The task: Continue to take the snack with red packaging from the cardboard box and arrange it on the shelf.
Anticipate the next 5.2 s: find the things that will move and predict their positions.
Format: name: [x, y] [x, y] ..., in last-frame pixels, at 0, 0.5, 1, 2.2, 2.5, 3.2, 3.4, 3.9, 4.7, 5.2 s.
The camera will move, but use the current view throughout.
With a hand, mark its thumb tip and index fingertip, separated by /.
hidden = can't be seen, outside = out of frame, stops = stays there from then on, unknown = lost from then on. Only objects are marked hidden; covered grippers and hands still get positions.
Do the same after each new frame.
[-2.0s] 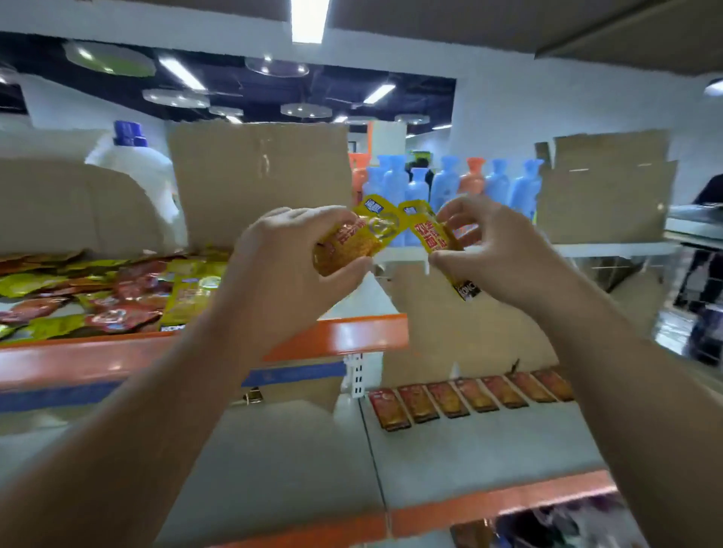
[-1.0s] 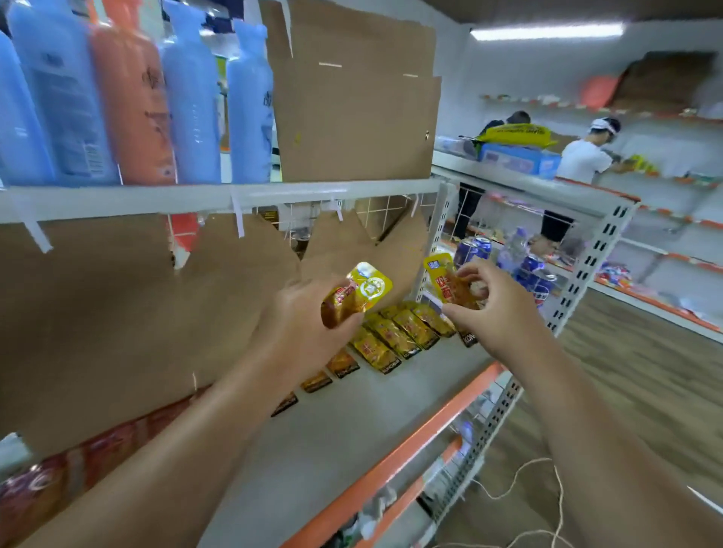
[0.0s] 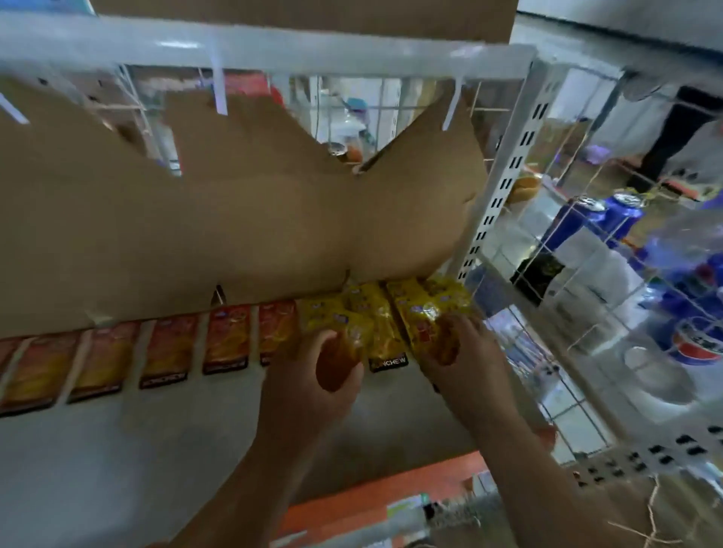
yellow snack packet: [424, 328] [392, 340] [393, 341] [378, 336] [378, 337] [378, 337] [378, 337] [378, 337] hidden hidden
left hand: [362, 368]/[338, 336] [360, 353]/[320, 335] [357, 349]/[314, 330] [349, 346]/[313, 329] [349, 347]/[313, 330] [329, 370]/[298, 334] [288, 371]/[252, 320] unknown
right hand: [417, 350]/[434, 327] [385, 364]/[400, 334] [386, 364]/[402, 333] [366, 356]/[388, 331] [364, 357]/[390, 333] [345, 353]/[362, 323] [309, 346]/[322, 311] unknown

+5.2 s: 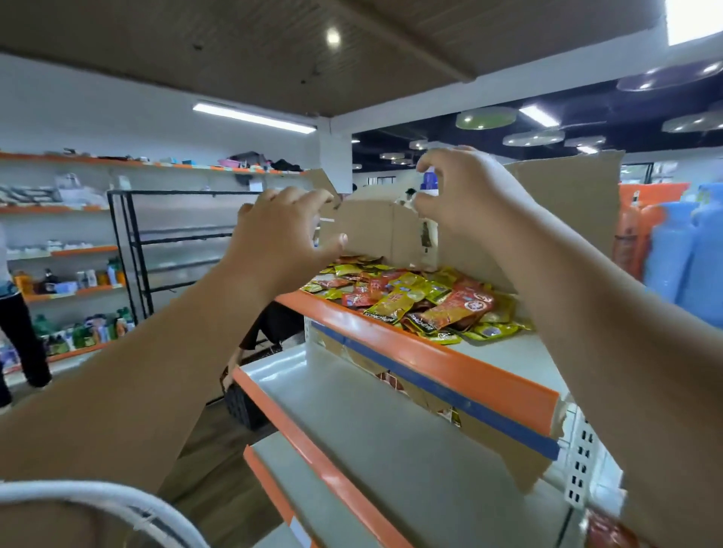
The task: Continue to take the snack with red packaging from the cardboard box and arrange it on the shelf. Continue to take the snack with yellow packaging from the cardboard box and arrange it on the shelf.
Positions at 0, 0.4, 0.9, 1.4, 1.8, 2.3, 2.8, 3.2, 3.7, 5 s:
yellow snack packet: hidden hidden hidden [323, 255] [312, 260] [307, 275] [308, 275] [301, 274] [311, 267] [504, 310]
yellow snack packet: hidden hidden hidden [337, 260] [352, 265] [352, 279] [348, 268] [346, 267] [349, 266] [612, 324]
left hand: [343, 235]/[325, 199] [318, 246]/[315, 232] [313, 262]/[319, 256] [317, 249]/[322, 253] [303, 242]/[309, 249] [303, 274]/[323, 273] [312, 265]/[323, 267] [308, 268]/[322, 262] [307, 271]/[326, 257] [506, 345]/[515, 300]
right hand: [417, 193]/[420, 164] [359, 222]/[362, 221] [332, 260]/[342, 257] [337, 263]/[344, 262] [359, 248]/[352, 255] [341, 273]/[359, 269] [340, 276]/[356, 270] [340, 274]/[356, 269] [343, 272]/[355, 265] [592, 352]/[613, 339]

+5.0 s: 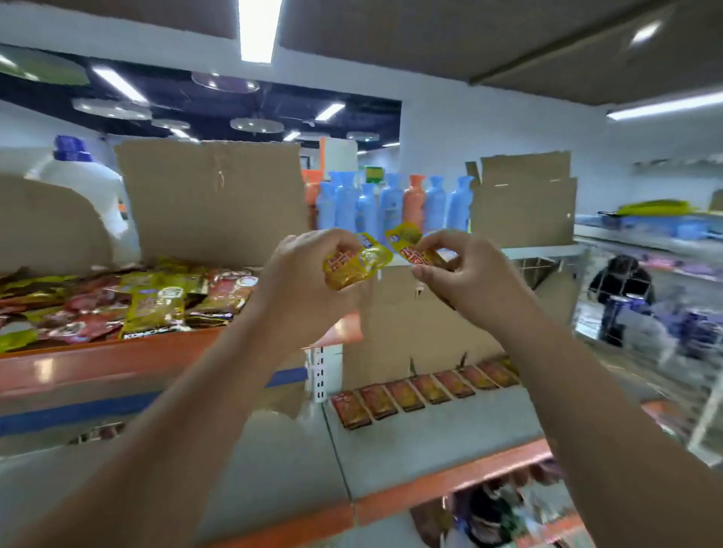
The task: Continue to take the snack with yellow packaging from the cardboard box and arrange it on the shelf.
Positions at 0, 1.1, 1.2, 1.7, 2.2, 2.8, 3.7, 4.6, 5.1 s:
yellow snack packet: [356, 263] [532, 328] [535, 333] [566, 354] [586, 373] [585, 375] [582, 375] [593, 374] [613, 361]
yellow snack packet: [416, 251] [574, 339] [577, 341] [597, 359] [588, 361] [582, 363] [585, 361] [594, 368] [594, 368]
left hand: [366, 287]/[361, 253] [544, 346]/[535, 327] [550, 349]/[537, 331] [578, 364]/[562, 348] [592, 385]/[571, 372] [588, 387]/[572, 376] [586, 388]/[567, 377] [599, 400]/[582, 382] [596, 405]/[577, 385]
right hand: [411, 270]/[417, 259] [575, 344]/[578, 332] [574, 350]/[577, 339] [589, 367]/[594, 361] [585, 370]/[592, 369] [582, 373]/[584, 368] [589, 372]/[590, 370] [591, 393]/[589, 379] [606, 367]/[615, 363]

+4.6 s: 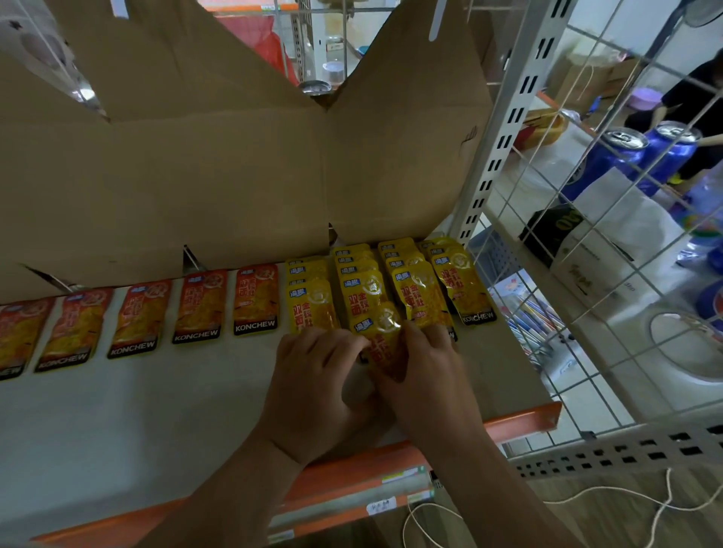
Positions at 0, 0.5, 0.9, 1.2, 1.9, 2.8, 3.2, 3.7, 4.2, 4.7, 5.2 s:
yellow snack packet: [382, 337] [480, 292] [466, 281] [463, 282] [463, 281] [450, 261] [450, 261] hidden hidden hidden hidden
left hand: [377, 386]/[363, 343] [374, 388]/[360, 342] [373, 384]/[361, 341] [374, 383]/[361, 342] [374, 381]/[361, 341] [354, 361]/[329, 301] [169, 416]/[115, 321] unknown
right hand: [370, 368]/[397, 329] [461, 301]/[494, 289] [456, 299]/[479, 276] [454, 302]/[477, 277] [454, 304]/[478, 277] [408, 304]/[426, 270] [220, 375]/[250, 296] unknown

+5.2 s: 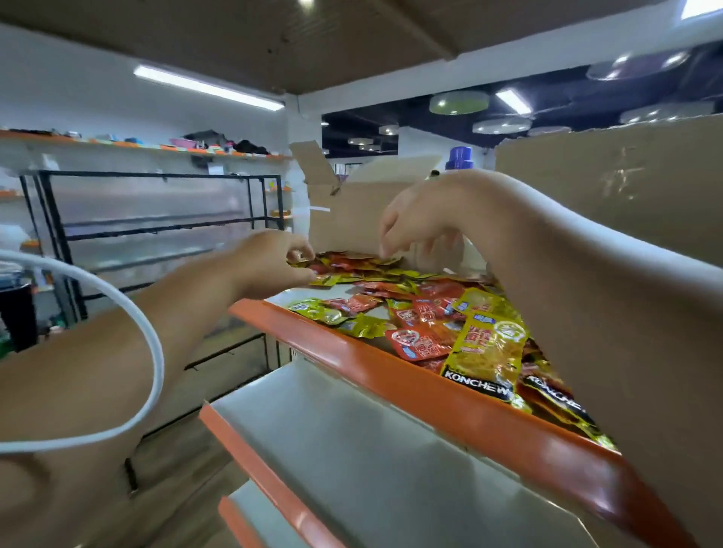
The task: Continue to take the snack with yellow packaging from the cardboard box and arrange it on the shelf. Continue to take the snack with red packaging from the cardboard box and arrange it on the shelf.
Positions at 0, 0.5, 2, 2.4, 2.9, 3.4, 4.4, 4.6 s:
red snack packet: hidden hidden [320, 277] [318, 279] [334, 237] [515, 246] hidden outside
red snack packet: hidden hidden [382, 283] [382, 278] [397, 217] [685, 258] hidden hidden
left hand: [316, 275]/[315, 257] [312, 283]/[322, 277] [323, 287]/[344, 266] [319, 289]/[334, 272] [334, 254]/[343, 231] [508, 298]/[540, 226] unknown
right hand: [380, 250]/[383, 241] [368, 290]/[382, 282] [366, 287]/[374, 273] [368, 282]/[377, 269] [383, 218]/[399, 206] [641, 268]/[703, 241] unknown

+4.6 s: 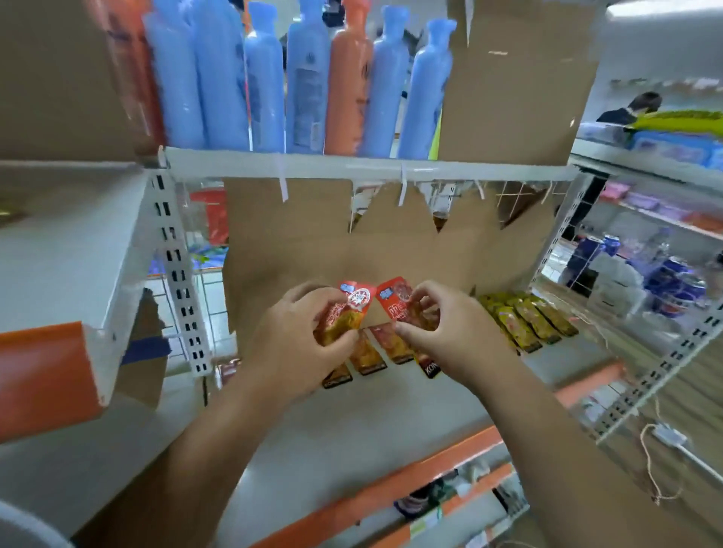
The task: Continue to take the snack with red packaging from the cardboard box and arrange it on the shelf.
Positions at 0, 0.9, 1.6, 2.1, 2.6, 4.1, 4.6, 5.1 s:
red snack packet: [343, 314] [302, 373] [297, 370] [298, 370] [303, 365] stops
red snack packet: [406, 314] [349, 363] [346, 360] [347, 360] [362, 360] [345, 356] [336, 356] [335, 357]
left hand: [358, 332]/[347, 299] [310, 382]/[293, 370] [308, 374]/[286, 369] [307, 373]/[286, 370] [376, 394]/[356, 374] [362, 365]/[325, 344] [353, 354]/[316, 349] [350, 361]/[315, 350]
right hand: [392, 326]/[409, 306] [343, 372]/[346, 353] [341, 369]/[347, 351] [340, 370]/[348, 354] [355, 375]/[364, 359] [404, 420]/[389, 402] stops

